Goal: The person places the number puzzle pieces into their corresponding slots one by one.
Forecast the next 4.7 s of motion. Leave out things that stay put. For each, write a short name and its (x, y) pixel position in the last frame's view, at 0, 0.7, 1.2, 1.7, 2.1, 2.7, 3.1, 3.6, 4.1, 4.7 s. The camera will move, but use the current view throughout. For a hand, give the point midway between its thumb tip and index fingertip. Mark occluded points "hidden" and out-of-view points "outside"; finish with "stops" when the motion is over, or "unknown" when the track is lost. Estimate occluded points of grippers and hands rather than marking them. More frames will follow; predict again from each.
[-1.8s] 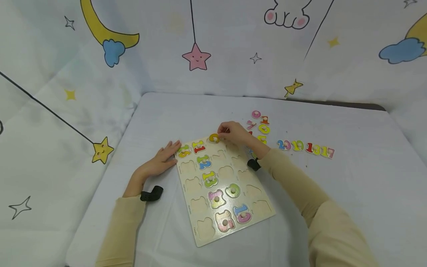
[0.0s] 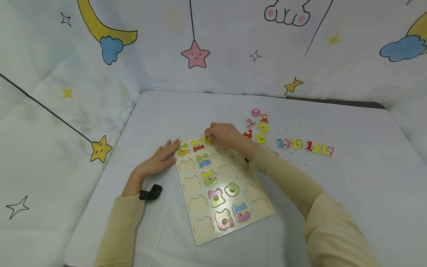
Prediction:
green number 3 piece: (258, 154) (258, 154) (258, 154) (258, 154) (258, 154) (258, 154) (261, 157) (257, 160) (250, 164) (245, 174)
right hand: (208, 137) (213, 140) (228, 141) (257, 143) (262, 151) (261, 156) (266, 158) (262, 159) (255, 163) (248, 171)

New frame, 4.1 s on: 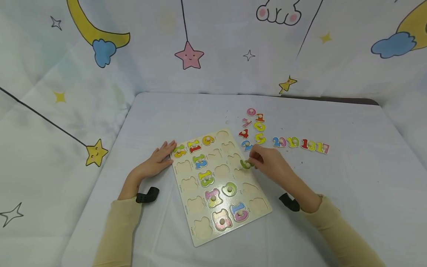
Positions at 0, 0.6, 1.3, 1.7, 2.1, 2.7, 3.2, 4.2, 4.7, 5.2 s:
green number 3 piece: (246, 164) (241, 173) stops
blue number 2 piece: (247, 145) (247, 145) (247, 145) (247, 145) (247, 145) (247, 145) (246, 143) (250, 151) (249, 153) (235, 158)
right hand: (251, 162) (245, 170) (246, 175) (247, 175) (247, 175) (251, 156) (247, 147) (253, 150) (250, 149) (238, 154)

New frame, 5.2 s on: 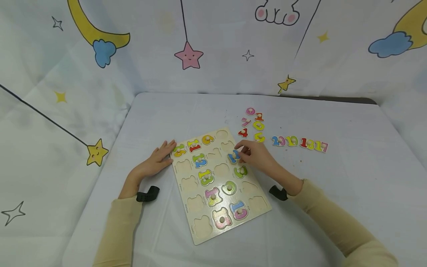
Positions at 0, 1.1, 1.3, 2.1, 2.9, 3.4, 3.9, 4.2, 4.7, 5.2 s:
red number 4 piece: (243, 133) (243, 133) (243, 133) (243, 133) (244, 133) (249, 133) (249, 139) (256, 154) (253, 181) (250, 188)
right hand: (238, 153) (237, 156) (237, 158) (244, 149) (245, 134) (250, 133) (252, 142) (259, 153) (259, 180) (256, 187)

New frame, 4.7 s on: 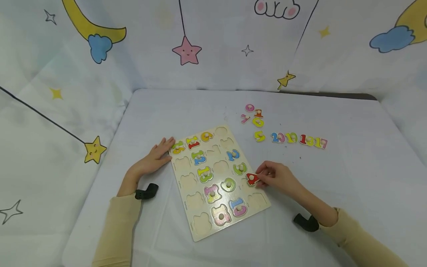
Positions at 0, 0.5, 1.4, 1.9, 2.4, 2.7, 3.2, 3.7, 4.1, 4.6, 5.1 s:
right hand: (259, 177) (255, 184) (254, 184) (255, 182) (253, 184) (253, 186) (258, 177) (266, 145) (259, 137) (259, 136) (263, 138)

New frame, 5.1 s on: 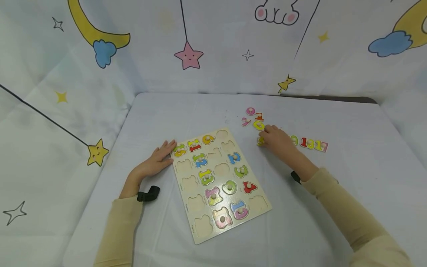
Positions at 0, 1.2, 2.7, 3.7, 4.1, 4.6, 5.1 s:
yellow number 5 piece: (261, 140) (261, 172) (257, 202) stops
right hand: (263, 141) (265, 170) (260, 200) (265, 191) (277, 154) (280, 139) (282, 141)

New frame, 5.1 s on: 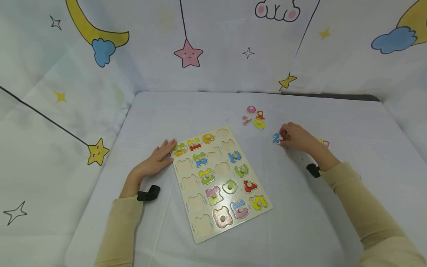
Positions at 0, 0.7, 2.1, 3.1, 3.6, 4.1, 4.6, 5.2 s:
blue and pink number 20 piece: (279, 138) (279, 138) (256, 152) (203, 225) stops
right hand: (283, 140) (282, 139) (262, 155) (210, 224) (207, 224) (210, 228) stops

